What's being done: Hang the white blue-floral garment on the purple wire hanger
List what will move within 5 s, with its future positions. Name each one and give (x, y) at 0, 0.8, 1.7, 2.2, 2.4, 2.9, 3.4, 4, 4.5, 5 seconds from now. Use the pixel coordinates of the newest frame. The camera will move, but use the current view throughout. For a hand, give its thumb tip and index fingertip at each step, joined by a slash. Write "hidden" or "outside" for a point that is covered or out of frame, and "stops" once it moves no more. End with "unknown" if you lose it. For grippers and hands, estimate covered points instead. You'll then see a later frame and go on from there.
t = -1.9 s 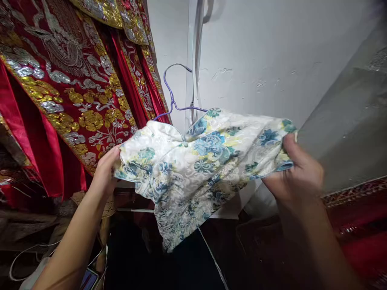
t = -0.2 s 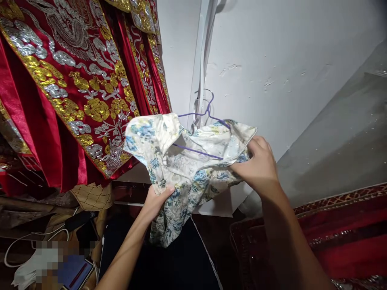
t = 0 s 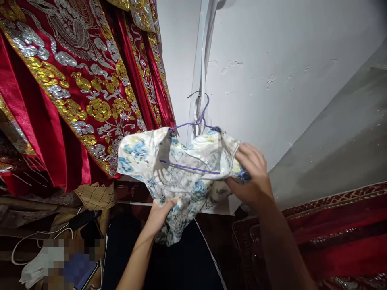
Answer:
white blue-floral garment: (178, 179) (179, 181) (182, 175) (189, 164) (191, 177) (188, 168) (192, 169) (192, 172) (194, 188) (190, 214)
left hand: (176, 200)/(170, 189) (178, 219)/(174, 206) (191, 214)/(191, 220) (189, 179)/(189, 170) (198, 152)/(199, 152) (138, 154)/(141, 155) (143, 145)/(144, 144) (139, 147)/(141, 149) (167, 188)/(168, 190) (208, 218)/(208, 199)
right hand: (224, 175)/(227, 153) (193, 205)/(192, 217) (197, 190)/(193, 199) (202, 148)/(197, 158) (200, 152)/(196, 161) (195, 202)/(192, 214) (185, 210)/(181, 223) (191, 206)/(186, 219) (197, 204)/(197, 223) (207, 199)/(194, 203)

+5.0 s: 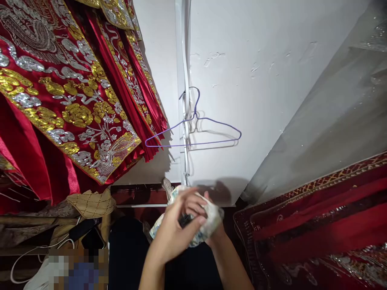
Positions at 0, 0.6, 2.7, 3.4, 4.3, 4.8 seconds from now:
white blue-floral garment: (184, 211) (197, 190) (208, 179) (183, 225) (127, 228) (168, 172)
purple wire hanger: (193, 130) (193, 130) (190, 124) (165, 162) (136, 177) (177, 129)
left hand: (201, 214)/(200, 195) (170, 197)/(171, 192) (154, 134)/(152, 134) (178, 163)/(182, 156) unknown
right hand: (201, 194)/(189, 200) (213, 163)/(209, 142) (267, 145)/(269, 158) (180, 206)/(191, 215) (188, 183)/(180, 156) (212, 156)/(213, 129)

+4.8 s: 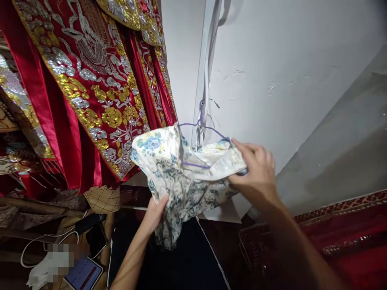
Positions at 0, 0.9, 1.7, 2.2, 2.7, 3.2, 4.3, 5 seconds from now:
white blue-floral garment: (181, 177) (184, 186) (180, 187) (188, 175) (183, 174) (185, 173) (184, 171) (198, 206)
left hand: (167, 192)/(172, 188) (179, 224)/(177, 213) (163, 212)/(161, 207) (195, 213)/(196, 217) (194, 217)/(194, 226) (193, 224)/(193, 232) (137, 138)/(138, 143) (175, 195)/(177, 197)
right hand: (227, 167)/(231, 141) (206, 208)/(211, 225) (215, 212)/(216, 229) (196, 216)/(196, 230) (208, 170)/(217, 182) (210, 144)/(218, 153) (205, 177)/(203, 186) (206, 210)/(201, 220)

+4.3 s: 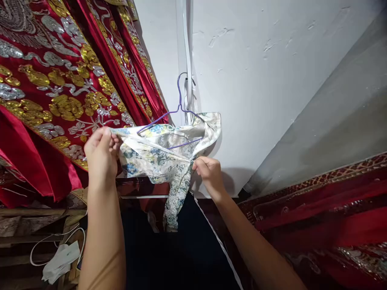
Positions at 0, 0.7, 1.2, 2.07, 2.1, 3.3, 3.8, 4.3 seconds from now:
white blue-floral garment: (172, 160) (191, 193) (184, 210) (183, 185) (182, 182) (189, 182) (195, 166) (189, 168)
purple wire hanger: (178, 125) (178, 125) (178, 125) (178, 125) (178, 125) (197, 127) (183, 115) (183, 115)
left hand: (112, 129)/(115, 135) (165, 186)/(168, 187) (182, 181)/(181, 166) (152, 185)/(156, 189) (150, 185)/(154, 188) (157, 131)/(165, 125) (141, 120)/(144, 118) (144, 131)/(147, 132)
right hand: (196, 163)/(195, 172) (200, 195)/(196, 205) (181, 193)/(177, 185) (206, 145)/(195, 133) (206, 145)/(195, 131) (224, 151)/(230, 121) (241, 127)/(243, 142) (260, 118)/(234, 126)

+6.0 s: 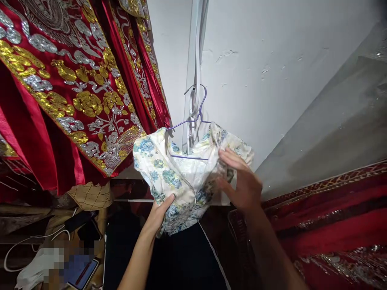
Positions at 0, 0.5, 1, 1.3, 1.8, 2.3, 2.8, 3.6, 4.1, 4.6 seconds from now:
white blue-floral garment: (184, 177) (177, 172) (180, 166) (179, 167) (193, 173) (192, 164) (192, 197) (192, 211) (185, 204) (182, 185)
left hand: (172, 194)/(168, 185) (172, 202)/(159, 192) (191, 205)/(193, 207) (196, 203)/(197, 206) (198, 138)/(202, 139) (142, 164)/(143, 158) (169, 182)/(170, 182) (190, 186)/(191, 169) (165, 201)/(160, 204) (150, 182)/(152, 180)
right hand: (218, 178)/(217, 161) (197, 192)/(199, 208) (200, 184)/(196, 193) (217, 131)/(212, 138) (201, 145)/(196, 153) (196, 191)/(193, 202) (207, 192)/(204, 203) (193, 186)/(187, 183) (207, 171)/(197, 163) (220, 166)/(212, 159)

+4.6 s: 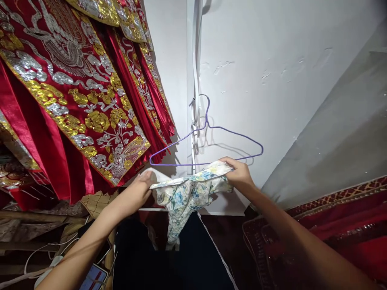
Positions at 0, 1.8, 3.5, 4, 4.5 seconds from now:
white blue-floral garment: (186, 193) (202, 185) (121, 229) (174, 175) (174, 189)
purple wire hanger: (207, 143) (207, 143) (148, 173) (192, 130) (190, 139)
left hand: (155, 191)/(156, 189) (167, 144)/(165, 150) (189, 142)/(194, 148) (160, 191)/(161, 187) (175, 224)/(176, 218)

